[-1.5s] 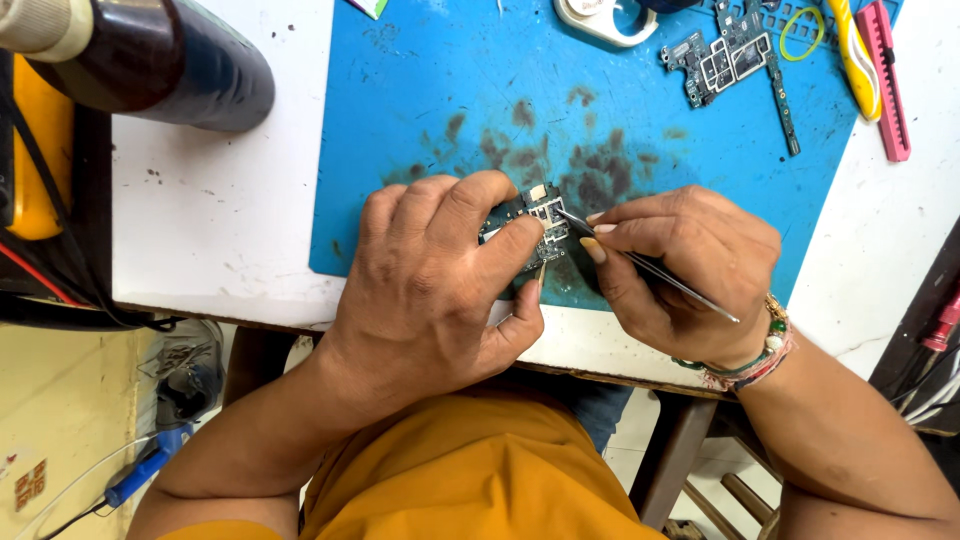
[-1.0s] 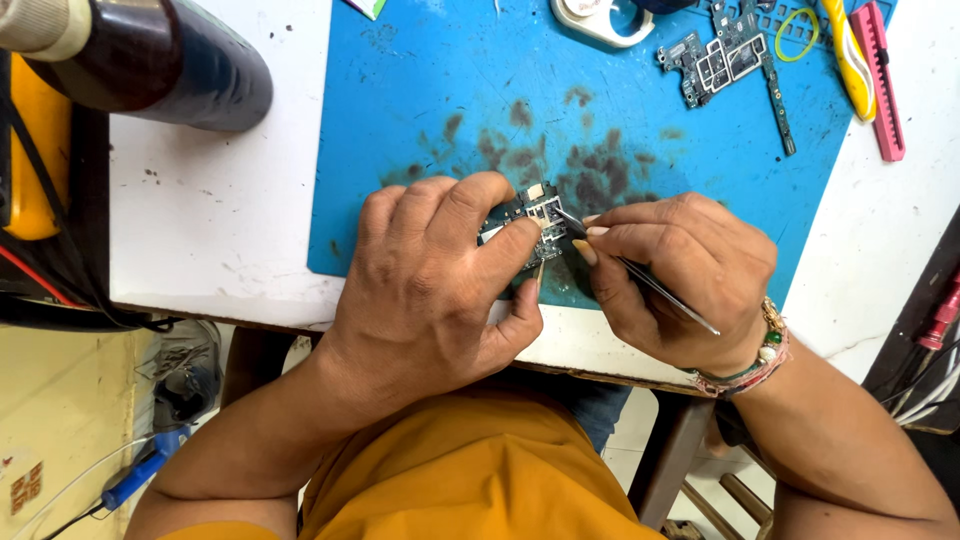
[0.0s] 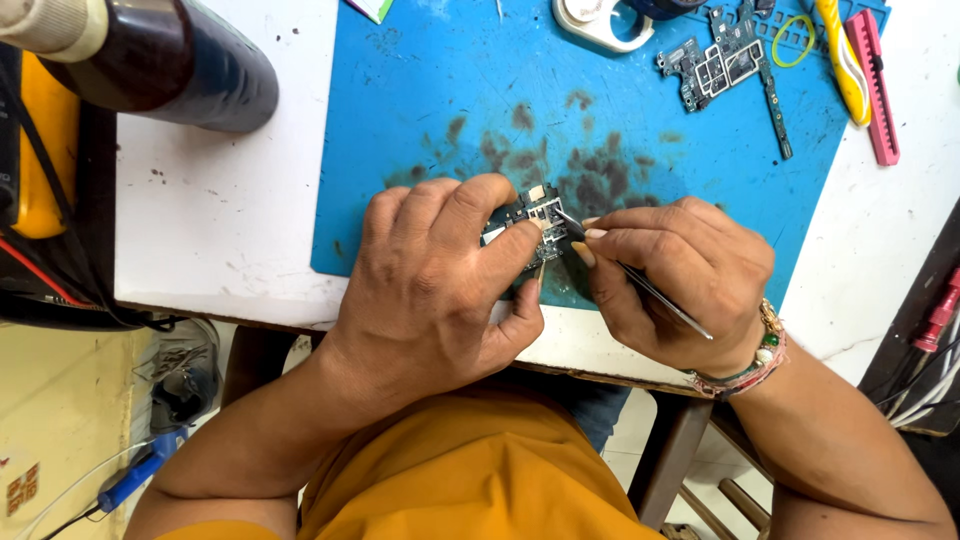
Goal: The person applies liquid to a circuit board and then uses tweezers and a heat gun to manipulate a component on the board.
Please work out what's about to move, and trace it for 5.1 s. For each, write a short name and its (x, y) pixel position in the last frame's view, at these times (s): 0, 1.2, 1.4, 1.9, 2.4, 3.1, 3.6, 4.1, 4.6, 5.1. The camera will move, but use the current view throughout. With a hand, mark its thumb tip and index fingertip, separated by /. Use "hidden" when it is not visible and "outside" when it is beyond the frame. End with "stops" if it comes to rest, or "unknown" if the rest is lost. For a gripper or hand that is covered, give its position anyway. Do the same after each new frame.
curved metal tweezers: (633, 274) (630, 275) (628, 276) (623, 279) (621, 279) (614, 284) (607, 289) stops
right hand: (588, 245)/(603, 240) (587, 242)/(601, 238) (588, 243)/(600, 238) (588, 247)/(596, 239) (589, 245)/(596, 236) (587, 247)/(592, 238) (583, 257)/(584, 238) (582, 259)/(582, 239) (587, 264)/(583, 248) (589, 264)/(584, 247)

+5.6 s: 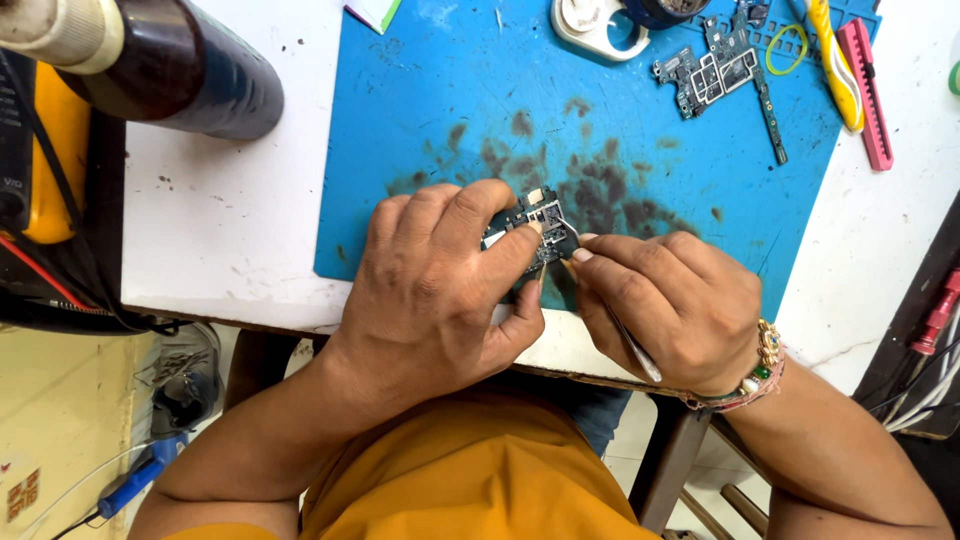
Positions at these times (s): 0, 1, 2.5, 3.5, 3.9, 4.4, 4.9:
curved metal tweezers: (606, 301) (605, 303) (711, 253) (650, 258) (645, 258) (655, 256) (660, 249)
small circuit board with silver shield frames: (523, 234) (523, 233) (518, 231) (520, 230) (520, 229) (520, 230) (504, 219)
left hand: (530, 286)/(531, 231) (528, 287)/(530, 232) (514, 251)/(521, 227) (525, 258)/(518, 241) (526, 258)/(517, 246) (536, 281)/(531, 222) (520, 266)/(507, 183)
right hand: (588, 270)/(586, 253) (589, 271)/(584, 254) (645, 231)/(666, 209) (588, 269)/(600, 243) (583, 268)/(598, 245) (595, 259)/(608, 243) (597, 234)/(617, 227)

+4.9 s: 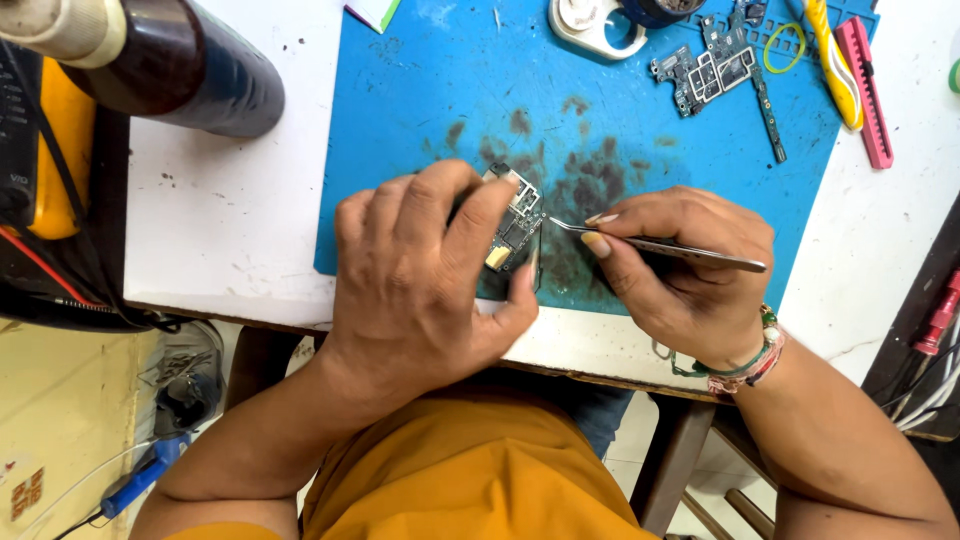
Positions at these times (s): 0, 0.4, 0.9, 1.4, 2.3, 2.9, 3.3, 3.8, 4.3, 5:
curved metal tweezers: (657, 247) (639, 256) (632, 262) (634, 264) (625, 273) (630, 267) (625, 271) stops
left hand: (519, 267)/(504, 184) (514, 273)/(510, 210) stops
right hand: (595, 234)/(614, 226) (580, 246)/(597, 234) (577, 248)/(592, 238) (580, 248)/(595, 239) (578, 251)/(590, 244) stops

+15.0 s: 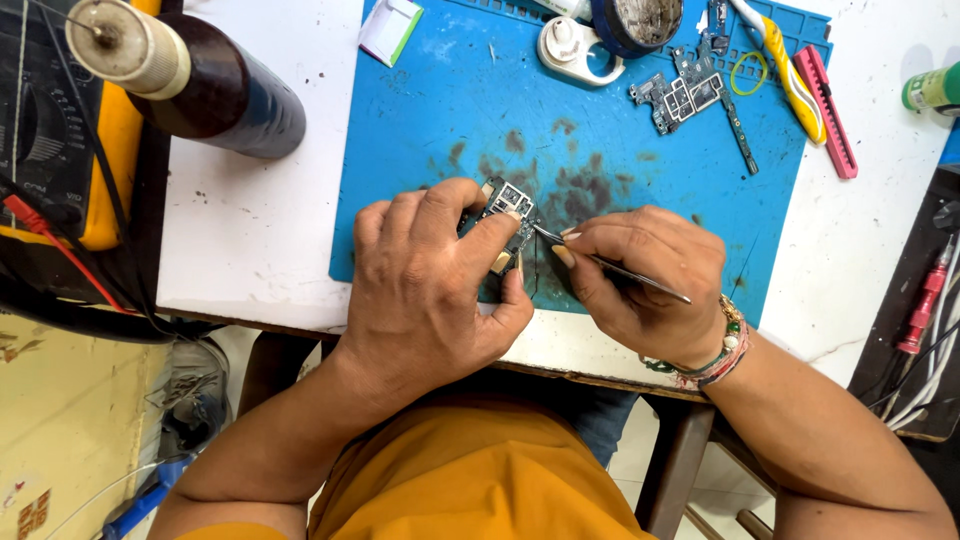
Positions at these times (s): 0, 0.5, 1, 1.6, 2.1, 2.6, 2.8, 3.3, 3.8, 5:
curved metal tweezers: (610, 266) (607, 273) (607, 276) (609, 272) (612, 273) (614, 268) (612, 271) (614, 268) (612, 269) (661, 249)
right hand: (571, 252)/(577, 240) (569, 257)/(574, 246) (567, 258)/(574, 250) (573, 257)/(575, 248) (572, 256)/(579, 245) (574, 255)/(581, 244) (575, 256)/(580, 247) (573, 254)/(580, 246) (572, 255)/(579, 245) (615, 245)/(622, 240)

